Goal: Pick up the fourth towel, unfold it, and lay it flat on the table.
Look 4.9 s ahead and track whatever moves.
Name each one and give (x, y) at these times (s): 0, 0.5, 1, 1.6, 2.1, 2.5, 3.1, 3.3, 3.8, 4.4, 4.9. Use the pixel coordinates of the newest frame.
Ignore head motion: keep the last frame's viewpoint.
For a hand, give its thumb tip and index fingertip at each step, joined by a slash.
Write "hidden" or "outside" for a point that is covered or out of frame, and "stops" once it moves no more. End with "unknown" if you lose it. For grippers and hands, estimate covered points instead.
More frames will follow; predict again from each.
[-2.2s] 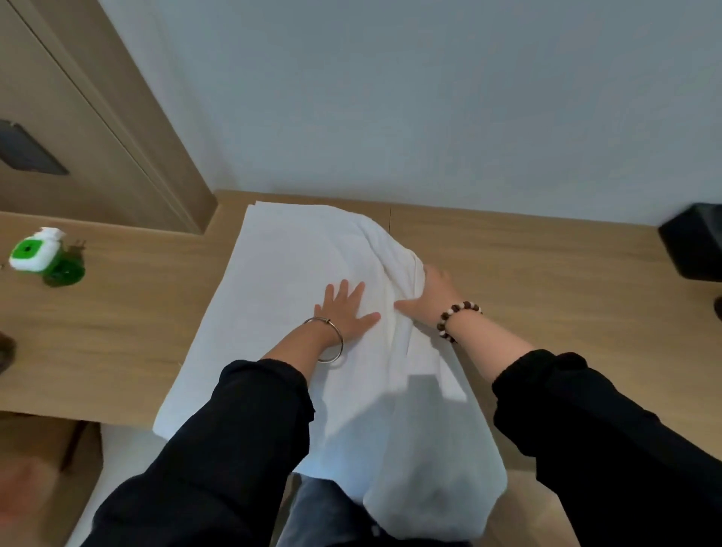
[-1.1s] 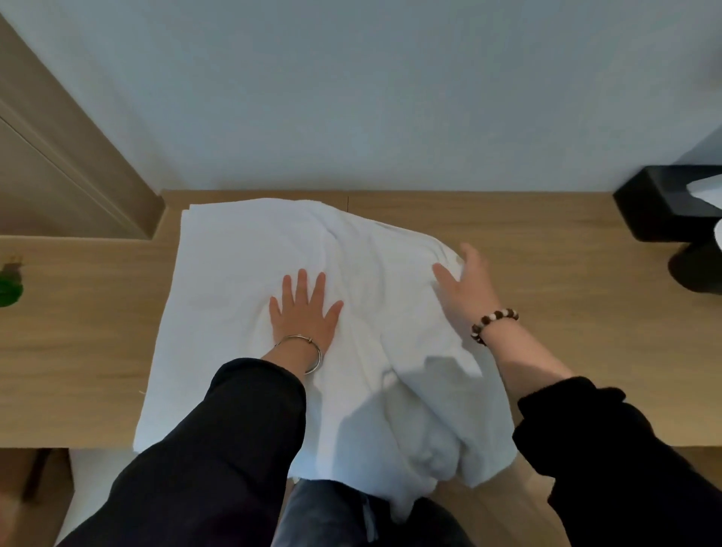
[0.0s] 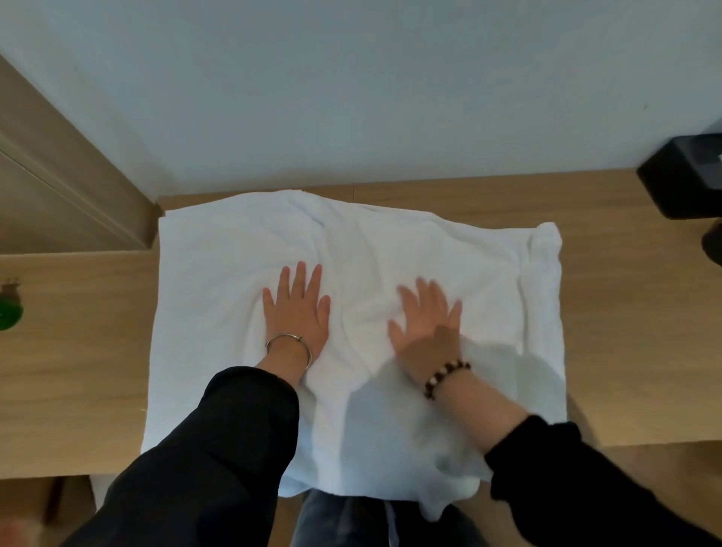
white towel: (355, 338) (348, 341) (349, 349) (352, 345) (357, 348) (341, 347) (368, 343) (372, 341) (379, 333) (368, 337) (344, 317)
left hand: (321, 295)/(313, 263) (314, 296)/(306, 277) (321, 364)/(315, 329) (319, 378)/(317, 338) (310, 375)/(311, 335) (346, 372)/(336, 330) (369, 397)/(371, 345) (370, 397)/(373, 345) (374, 403)/(381, 354) (389, 374)/(398, 340) (496, 283)/(502, 265)
right hand: (397, 317)/(404, 281) (433, 318)/(441, 289) (431, 358)/(436, 351) (450, 355)/(446, 354) (499, 346)/(492, 346) (544, 416)/(581, 402) (677, 356)/(665, 353) (601, 341)/(626, 325) (533, 335)/(533, 335) (497, 354)/(511, 330) (586, 273)/(605, 259)

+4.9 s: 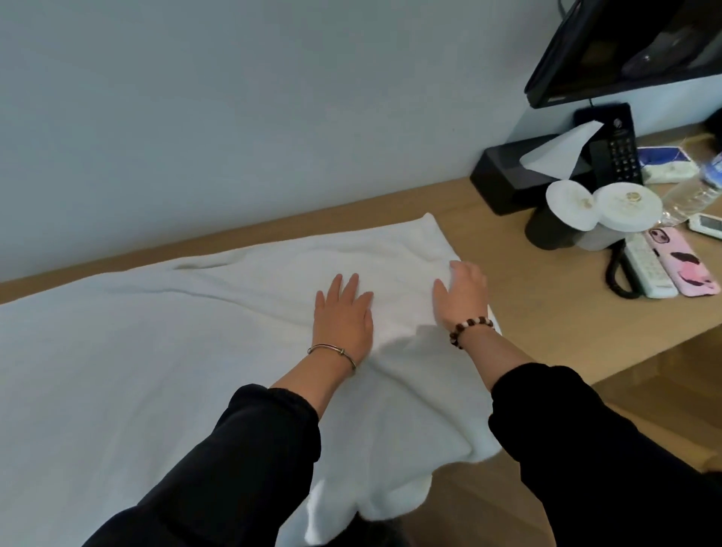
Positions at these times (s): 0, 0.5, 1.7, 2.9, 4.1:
white towel: (226, 378) (271, 351) (324, 363) (306, 398) (255, 418)
left hand: (365, 307)/(369, 287) (383, 268)/(380, 244) (190, 392)/(165, 362) (78, 529)/(107, 512) outside
right hand: (439, 279)/(453, 262) (450, 209)/(451, 225) (267, 359)/(263, 321) (220, 420)/(217, 376) (45, 503)/outside

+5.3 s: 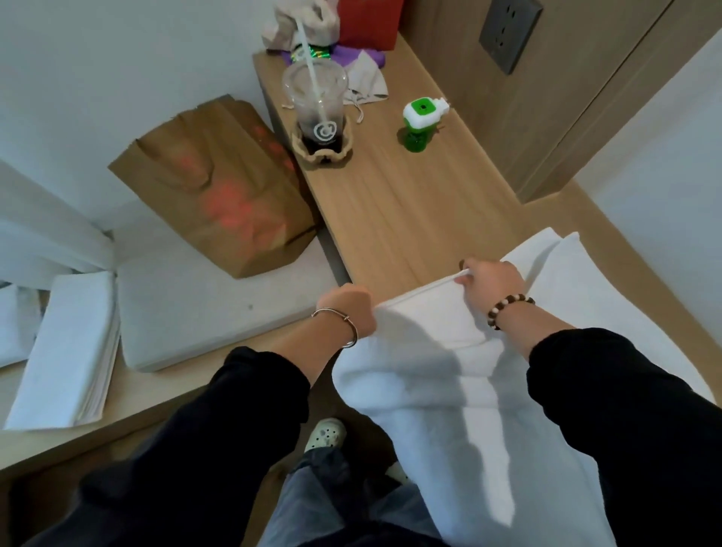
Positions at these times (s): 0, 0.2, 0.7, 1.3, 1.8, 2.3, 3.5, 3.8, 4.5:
white towel: (553, 474) (547, 471) (545, 460) (548, 450) (560, 461) (576, 438) (540, 415) (535, 412) (522, 411)
left hand: (362, 314)/(364, 316) (335, 328)/(340, 327) (342, 331)/(334, 330) (302, 325)/(315, 317) (386, 272)/(397, 256) (465, 262)/(456, 250) (491, 242)/(489, 246) (493, 243)/(490, 250) (471, 254)/(452, 261)
right hand: (462, 270)/(464, 270) (463, 274)/(466, 275) (470, 273)/(472, 272) (474, 275)/(478, 273) (461, 263)/(471, 274) (566, 213)/(571, 211) (555, 229)/(577, 249) (587, 225)/(587, 237) (576, 213)/(578, 220)

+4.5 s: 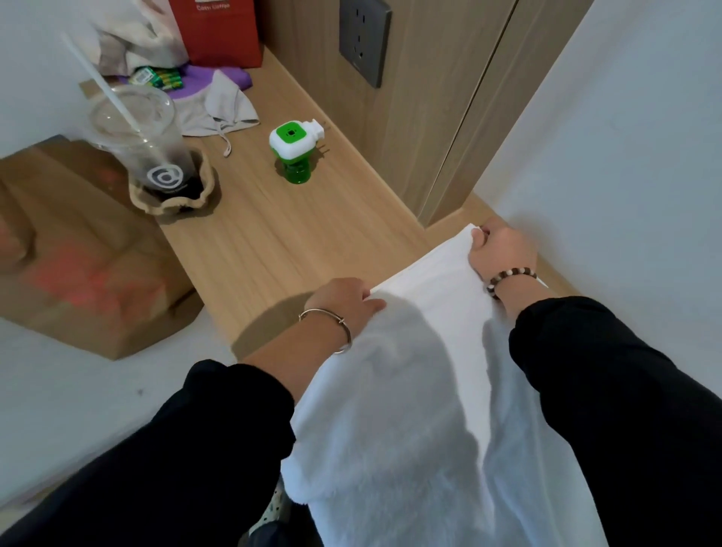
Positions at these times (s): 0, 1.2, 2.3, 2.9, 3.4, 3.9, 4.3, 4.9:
white towel: (463, 479) (516, 460) (494, 543) (500, 526) (489, 518) (484, 496) stops
left hand: (378, 297)/(357, 311) (243, 349)/(245, 344) (476, 373)/(485, 327) (560, 430)/(584, 390) (561, 429)/(586, 388) (578, 434)/(588, 379) (595, 424)/(618, 391) outside/(694, 535)
right hand: (482, 230)/(486, 236) (412, 305)/(425, 270) (590, 325)/(593, 337) (714, 486)/(705, 505) (695, 497)/outside outside outside outside

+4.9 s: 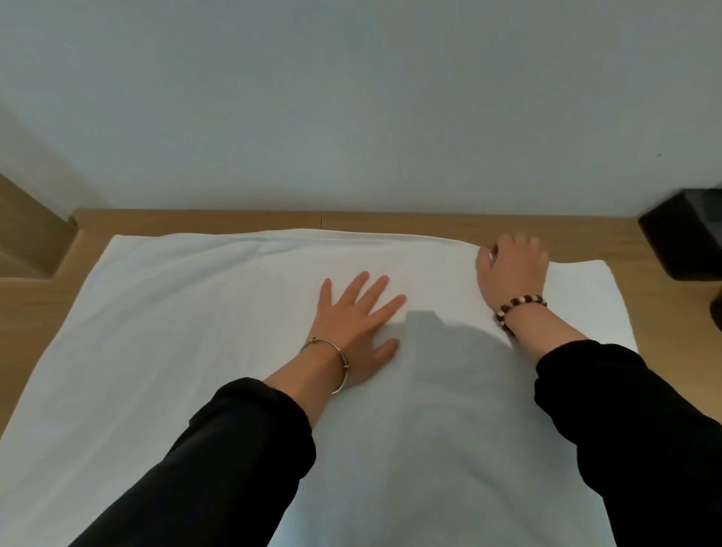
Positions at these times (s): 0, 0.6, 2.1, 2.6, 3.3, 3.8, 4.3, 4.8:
white towel: (333, 395) (323, 385) (328, 379) (338, 386) (356, 379) stops
left hand: (393, 333)/(402, 289) (424, 313)/(436, 273) (457, 304)/(448, 268) (466, 331)/(460, 285) (468, 328)/(466, 286) (470, 297)/(461, 255) (458, 294)/(457, 255) (365, 293)/(358, 254)
right hand: (490, 248)/(497, 257) (507, 245)/(525, 266) (621, 314)/(617, 339) (593, 320)/(619, 302) (579, 352)/(603, 320) (531, 263)/(543, 234) (500, 281)/(510, 250) (503, 282)/(516, 249)

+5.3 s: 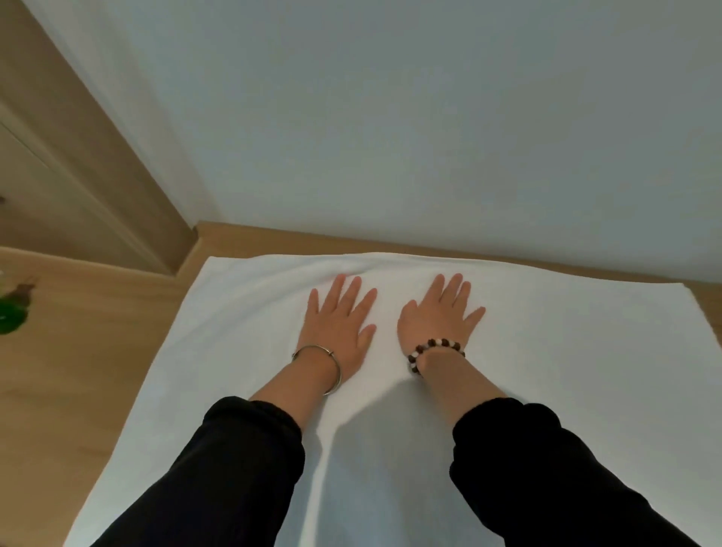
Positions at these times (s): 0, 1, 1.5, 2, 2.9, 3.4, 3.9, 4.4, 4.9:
white towel: (423, 417) (419, 397) (407, 398) (420, 405) stops
left hand: (369, 318)/(372, 282) (276, 266)/(273, 256) (246, 251)/(248, 240) (344, 302)/(349, 270) (241, 269)/(227, 244) (345, 306)/(348, 272) (400, 460)/(390, 402) (451, 495)/(434, 433) outside/(514, 488)
right hand: (417, 299)/(443, 274) (390, 293)/(406, 260) (391, 292)/(408, 261) (392, 293)/(409, 262) (392, 292)/(409, 261) (436, 296)/(435, 266) (432, 377)/(432, 336) (578, 502)/(567, 444) outside

